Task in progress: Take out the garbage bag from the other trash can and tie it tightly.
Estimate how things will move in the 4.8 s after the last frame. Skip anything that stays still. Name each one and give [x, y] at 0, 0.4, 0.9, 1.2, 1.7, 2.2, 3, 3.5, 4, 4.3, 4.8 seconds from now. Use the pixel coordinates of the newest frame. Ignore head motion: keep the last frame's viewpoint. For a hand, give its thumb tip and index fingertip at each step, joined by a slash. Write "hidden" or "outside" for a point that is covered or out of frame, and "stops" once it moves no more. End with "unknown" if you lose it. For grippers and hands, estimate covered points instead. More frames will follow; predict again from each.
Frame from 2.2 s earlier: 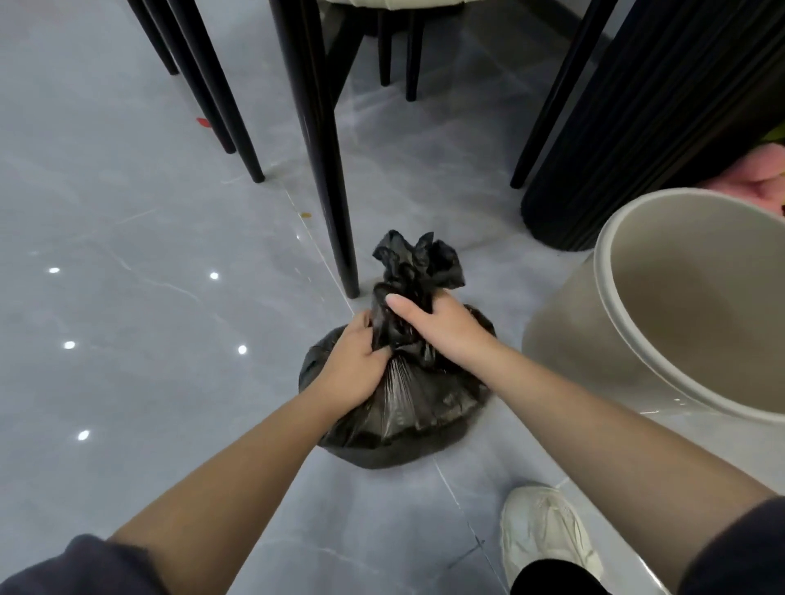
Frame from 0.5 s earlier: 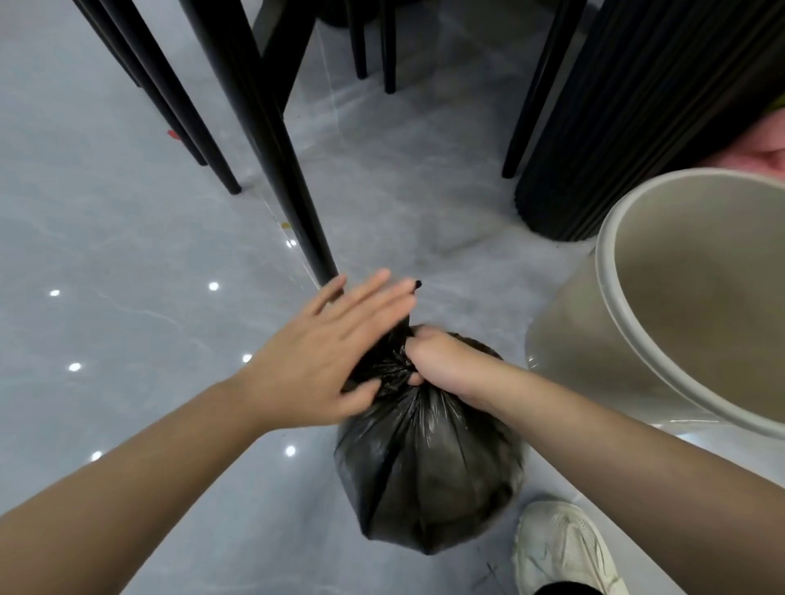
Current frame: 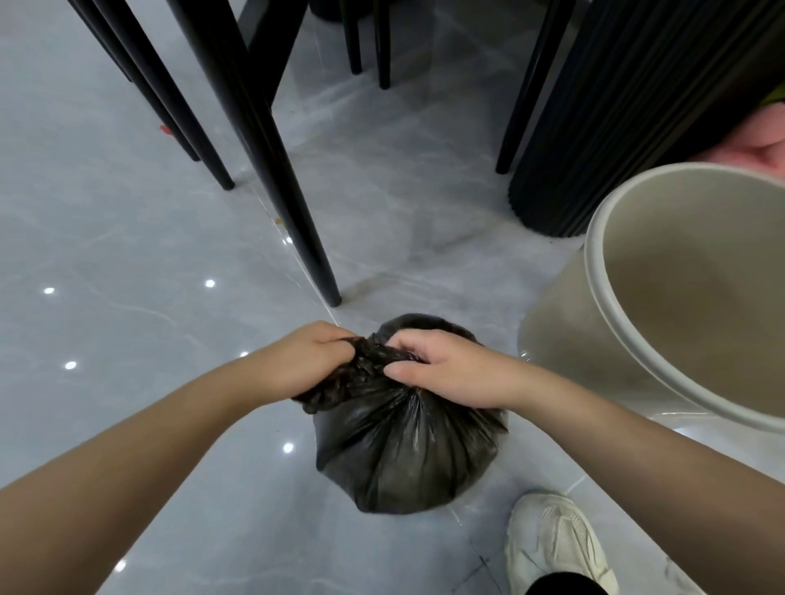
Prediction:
black garbage bag: [408, 423] [422, 406] [417, 403] [417, 395] [429, 388] [461, 421] [443, 393] [451, 379] [450, 388] [440, 391] [434, 390]
left hand: [352, 351]/[358, 370] [394, 339]/[412, 356] [402, 330]/[399, 338] [420, 333]/[381, 354] [416, 335]/[403, 364] [401, 308]/[409, 340] [388, 306]/[391, 338] [385, 302]/[387, 335] stops
right hand: [378, 364]/[379, 373] [407, 338]/[403, 367] [413, 354]/[411, 361] [406, 362]/[418, 360] [421, 349]/[417, 345] [424, 341]/[443, 342] [416, 331]/[440, 324] [417, 328]/[438, 323] [406, 320]/[435, 300] [405, 324]/[429, 314] [410, 309]/[424, 292]

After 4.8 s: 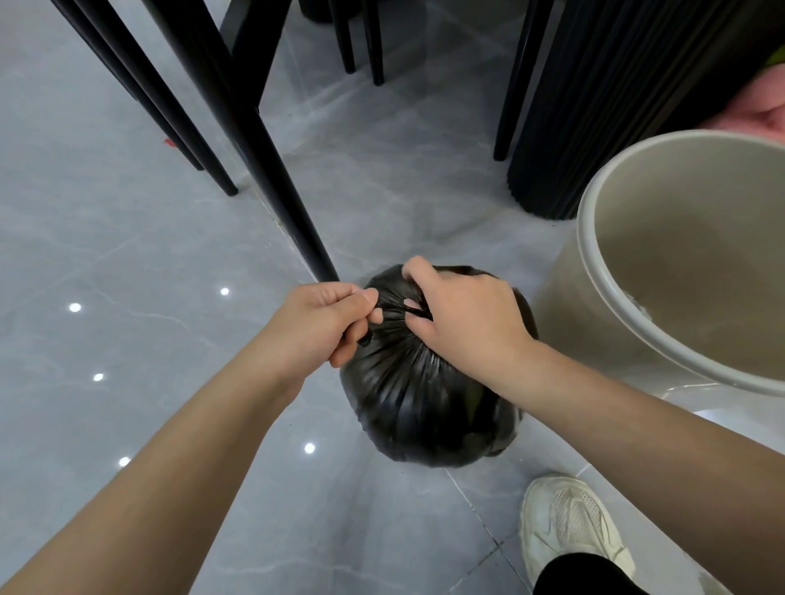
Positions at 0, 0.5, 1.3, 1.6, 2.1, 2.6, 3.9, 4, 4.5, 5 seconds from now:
black garbage bag: [433, 373] [418, 372] [431, 375] [414, 369] [422, 327] [410, 345] [414, 409] [416, 411] [430, 388] [421, 364]
left hand: [375, 289]/[379, 321] [362, 288]/[368, 320] [358, 287]/[362, 321] [339, 283]/[339, 317] [399, 342]/[381, 361] [409, 382]/[396, 404] [394, 341]/[383, 370] [395, 337]/[390, 364] [405, 333]/[411, 346] [398, 325]/[412, 306]
right hand: [407, 296]/[419, 279] [395, 305]/[419, 305] [391, 305]/[412, 305] [385, 321]/[405, 318] [391, 289]/[406, 300] [428, 319]/[417, 329] [429, 374]/[422, 376] [425, 374]/[418, 374] [433, 358]/[425, 357] [428, 330]/[420, 317]

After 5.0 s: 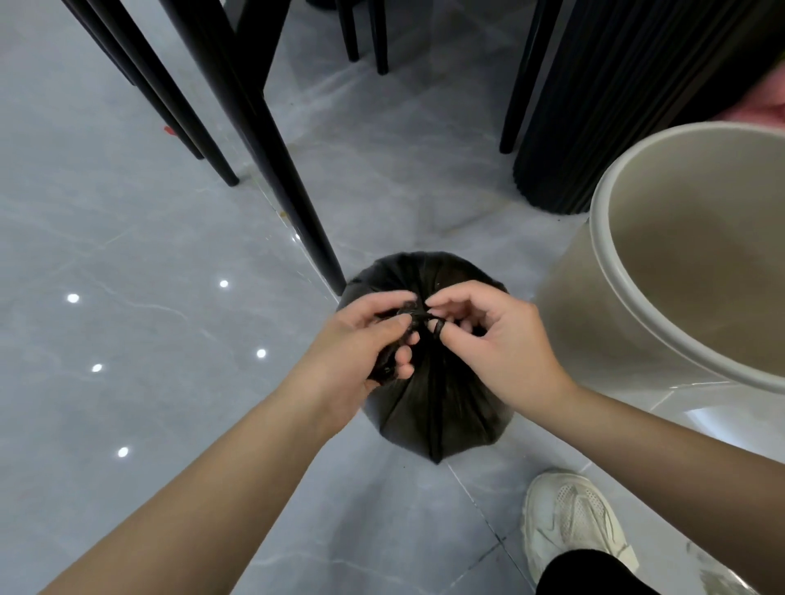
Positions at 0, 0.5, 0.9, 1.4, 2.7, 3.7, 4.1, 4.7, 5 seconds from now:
black garbage bag: [428, 358] [432, 390] [428, 354] [431, 380] [411, 352] [437, 352] [406, 337] [426, 335] [437, 348]
left hand: [405, 318]/[420, 300] [400, 312]/[400, 335] [401, 294]/[427, 287] [412, 311]/[404, 327] [394, 292]/[395, 314] [418, 304]/[418, 316] [411, 292]/[415, 292] [433, 300]/[439, 301] [431, 305]/[437, 310]
right hand: [436, 324]/[428, 311] [426, 326]/[415, 311] [434, 306]/[420, 303] [428, 324]/[421, 320] [420, 300]/[410, 294] [426, 306]/[419, 311] [431, 299]/[418, 300] [438, 296]/[427, 299] [437, 301]/[432, 307]

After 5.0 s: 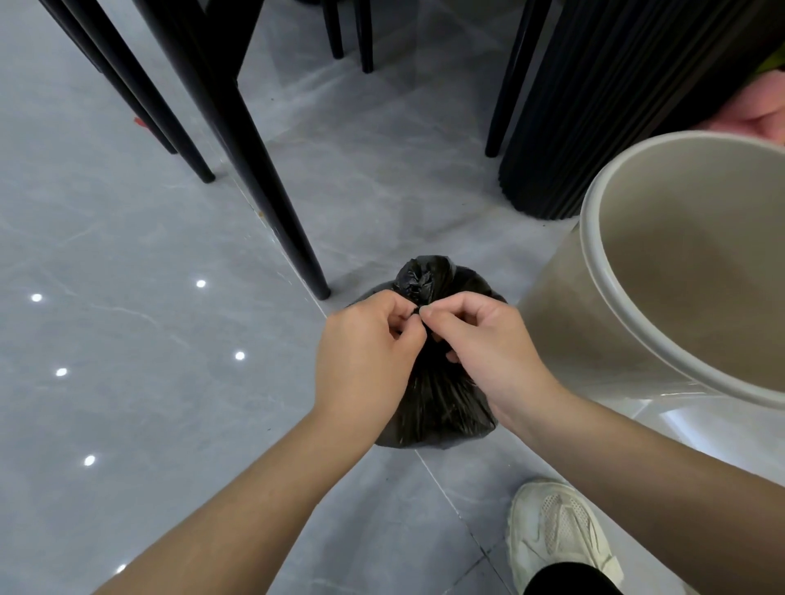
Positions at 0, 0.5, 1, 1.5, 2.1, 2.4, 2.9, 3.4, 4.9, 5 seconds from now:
black garbage bag: [423, 358] [417, 353] [432, 376] [425, 348] hidden hidden hidden hidden outside outside
left hand: [417, 313]/[423, 318] [423, 314]/[435, 307] [414, 311]/[419, 307] [392, 285]/[406, 281] unknown
right hand: [423, 309]/[418, 315] [422, 339]/[406, 303] [458, 333]/[463, 288] [427, 336]/[412, 262] unknown

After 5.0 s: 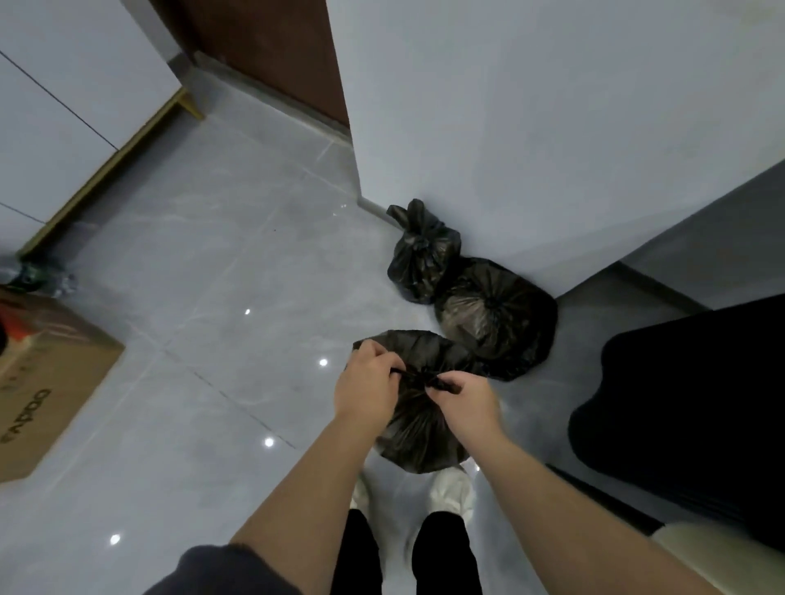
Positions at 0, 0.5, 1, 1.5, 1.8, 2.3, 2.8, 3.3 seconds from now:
black garbage bag: [415, 397] [423, 358] [429, 355] [434, 351] [440, 339] [423, 336] stops
left hand: [394, 366]/[402, 363] [409, 332]/[416, 332] [423, 328]/[427, 325] [423, 344]/[404, 346] [427, 326]/[413, 321] [433, 318]/[423, 312] [428, 336]/[404, 321] [428, 337]/[410, 322]
right hand: [426, 385]/[425, 384] [430, 351]/[431, 351] [439, 339]/[437, 341] [447, 341]/[448, 339] [452, 333]/[453, 332] [445, 343]/[451, 335] [436, 356]/[448, 347] [458, 340]/[470, 328]

